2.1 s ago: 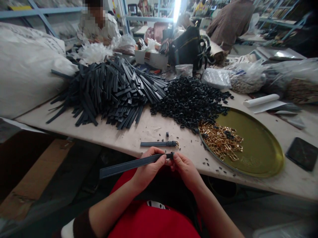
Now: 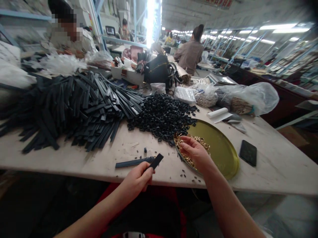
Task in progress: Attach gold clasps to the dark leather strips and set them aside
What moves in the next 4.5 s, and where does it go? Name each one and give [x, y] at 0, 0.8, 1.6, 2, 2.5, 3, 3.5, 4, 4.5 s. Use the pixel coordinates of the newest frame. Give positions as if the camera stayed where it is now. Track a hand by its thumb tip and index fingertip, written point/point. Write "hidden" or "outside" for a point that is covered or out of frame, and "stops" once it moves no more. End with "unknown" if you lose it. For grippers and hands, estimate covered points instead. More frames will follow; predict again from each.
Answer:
dark leather strip: [153, 165] [145, 183] [149, 177] [150, 180] [150, 188] [138, 164] [141, 173] [145, 187] [137, 187]
gold clasp: [179, 141] [152, 176] [145, 181] [147, 188] [144, 188] [142, 187] [140, 187] [138, 186] [144, 182]
small black keeper loop: hidden hidden hidden hidden hidden [159, 140] [147, 165] [145, 188] [144, 188]
left hand: [155, 168]/[152, 176] [144, 189]/[149, 193] [147, 182]/[145, 188] [148, 188]/[145, 194] [149, 194]/[141, 199] [141, 165]/[141, 172] [144, 174]/[145, 181] [140, 190]/[140, 182] [142, 187]/[140, 187]
right hand: [181, 144]/[181, 139] [153, 176]/[152, 171] [151, 176]/[150, 182] [153, 180]/[153, 186] [148, 191]/[150, 194] [159, 142]/[159, 144] [147, 168]/[147, 165] [152, 179]/[145, 184] [145, 183]/[146, 187]

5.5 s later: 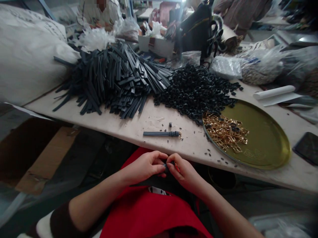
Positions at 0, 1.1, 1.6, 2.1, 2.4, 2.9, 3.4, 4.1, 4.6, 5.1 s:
dark leather strip: [163, 166] [167, 156] [166, 155] [170, 160] [154, 175] [152, 169] [152, 172] [164, 134] [161, 127] [161, 127]
dark leather strip: hidden hidden hidden hidden hidden hidden hidden hidden [145, 111] [150, 155]
gold clasp: [175, 165] hidden [181, 156] [187, 161] [189, 161] [188, 161] [186, 158] [178, 135] [179, 132] [180, 129]
small black keeper loop: hidden hidden hidden hidden [175, 166] [174, 163] [173, 161] [168, 132] hidden hidden
left hand: [167, 170]/[170, 161] [169, 157]/[165, 166] [169, 157]/[165, 166] [170, 162]/[168, 171] [171, 162]/[169, 168] [174, 161]/[169, 168] [173, 155]/[169, 168] [163, 128]/[159, 132] [138, 119]/[137, 123] [147, 137]/[144, 138]
right hand: [168, 165]/[168, 166] [174, 153]/[169, 149] [172, 154]/[168, 148] [177, 157]/[171, 151] [179, 159]/[171, 154] [176, 159]/[167, 154] [175, 156]/[165, 148] [169, 130]/[168, 129] [179, 123]/[178, 120] [159, 172]/[164, 173]

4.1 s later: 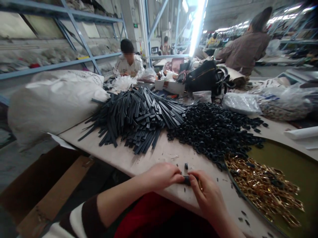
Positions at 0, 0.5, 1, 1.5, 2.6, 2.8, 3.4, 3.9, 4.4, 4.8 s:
dark leather strip: [182, 179] [179, 170] stops
dark leather strip: hidden [162, 152] [167, 217] [170, 208] [190, 206] [197, 202] [193, 177] [190, 175] [188, 192] [185, 213]
gold clasp: [200, 183] [200, 178] [200, 173] stops
gold clasp: hidden hidden hidden hidden hidden hidden hidden [199, 179] [197, 206] [189, 210]
small black keeper loop: [186, 166] [186, 166] [186, 166] [193, 155] [196, 200] hidden hidden hidden hidden hidden
left hand: [182, 175]/[176, 177] [155, 161]/[153, 164] [165, 191]/[161, 189] [175, 184]/[173, 183] [193, 215]/[195, 210] [197, 211]/[198, 191] [192, 181]/[192, 187] [198, 183]/[195, 185] [192, 203]/[192, 204] [190, 221]/[192, 224]
right hand: [189, 178]/[186, 174] [200, 171]/[198, 164] outside [194, 155]/[192, 154] [196, 207]/[195, 200] [195, 207]/[195, 190] [233, 161]/[233, 165] [200, 183]/[198, 188] [197, 213]/[198, 202] [194, 214]/[193, 208]

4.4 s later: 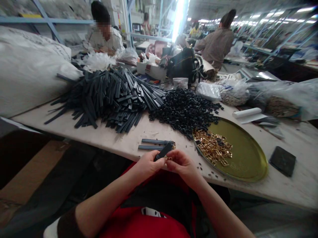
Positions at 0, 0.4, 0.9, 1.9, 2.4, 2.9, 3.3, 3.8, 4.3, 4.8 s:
dark leather strip: [162, 153] [160, 165] [164, 160] [158, 138] [161, 151] [162, 158] [160, 154] [157, 154] [162, 165] [165, 186]
gold clasp: [168, 159] [163, 163] [160, 160] hidden hidden hidden [159, 153] [160, 151] [176, 160] [177, 186]
small black keeper loop: hidden hidden hidden [171, 128] [170, 148] [170, 154] [164, 152] [163, 154] [165, 165] hidden
left hand: [165, 158]/[165, 161] [163, 168]/[164, 171] [163, 161]/[161, 168] [160, 140]/[158, 147] [162, 154]/[162, 158] [167, 159]/[168, 165] [160, 156]/[162, 150] [161, 153]/[157, 154] [164, 170]/[168, 163] [168, 192]/[170, 182]
right hand: [167, 162]/[169, 157] [166, 163]/[166, 162] [167, 160]/[167, 162] [170, 130]/[171, 132] [171, 149]/[172, 152] [172, 151]/[170, 151] [166, 151]/[166, 152] [163, 151]/[161, 153] [169, 158]/[173, 160] [166, 184]/[167, 187]

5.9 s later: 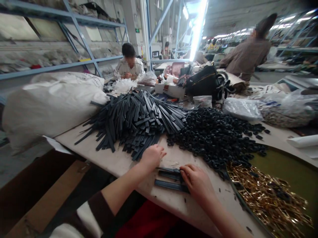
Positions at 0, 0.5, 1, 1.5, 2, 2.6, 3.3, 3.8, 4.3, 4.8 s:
dark leather strip: hidden [165, 155] [153, 227] [161, 202] [180, 186] [189, 237] [197, 202] [212, 201] [197, 216] [188, 220]
gold clasp: hidden hidden hidden hidden hidden hidden hidden [261, 198] [211, 222] [200, 237]
small black keeper loop: hidden hidden hidden [193, 158] [193, 186] outside hidden hidden hidden hidden
left hand: [167, 154]/[165, 154] [153, 169]/[151, 169] [174, 192]/[175, 191] [174, 182]/[177, 179] [184, 189]/[185, 195] outside [195, 204]/[194, 213] [211, 205]/[210, 212] [209, 230]/[201, 226] outside/[198, 235]
right hand: [183, 171]/[180, 170] [190, 180]/[188, 165] [194, 166]/[192, 167] [193, 160]/[193, 158] [195, 186]/[192, 179] outside/[194, 228] [252, 189]/[253, 193] [265, 194]/[255, 192] [218, 230]/[214, 221] outside/[199, 232]

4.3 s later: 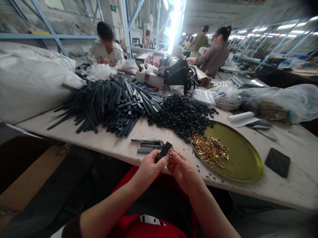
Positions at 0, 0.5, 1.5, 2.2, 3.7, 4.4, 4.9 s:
dark leather strip: [163, 153] [159, 159] [161, 159] [165, 167] [163, 146] [162, 158] [164, 160]
gold clasp: [171, 153] [165, 164] [162, 158] [161, 170] hidden hidden [162, 161]
small black keeper loop: hidden hidden hidden hidden [181, 131] [169, 156] [169, 158]
left hand: [169, 156]/[166, 159] [166, 164]/[165, 166] [163, 162]/[161, 166] [164, 170]/[161, 175] [168, 144]/[167, 150] [165, 159]/[166, 163] [165, 164]/[169, 159]
right hand: [174, 154]/[173, 154] [165, 167]/[165, 163] [165, 158]/[167, 160] [168, 165]/[168, 169] [180, 134]/[181, 132] [171, 155]/[168, 152] [169, 161]/[167, 156]

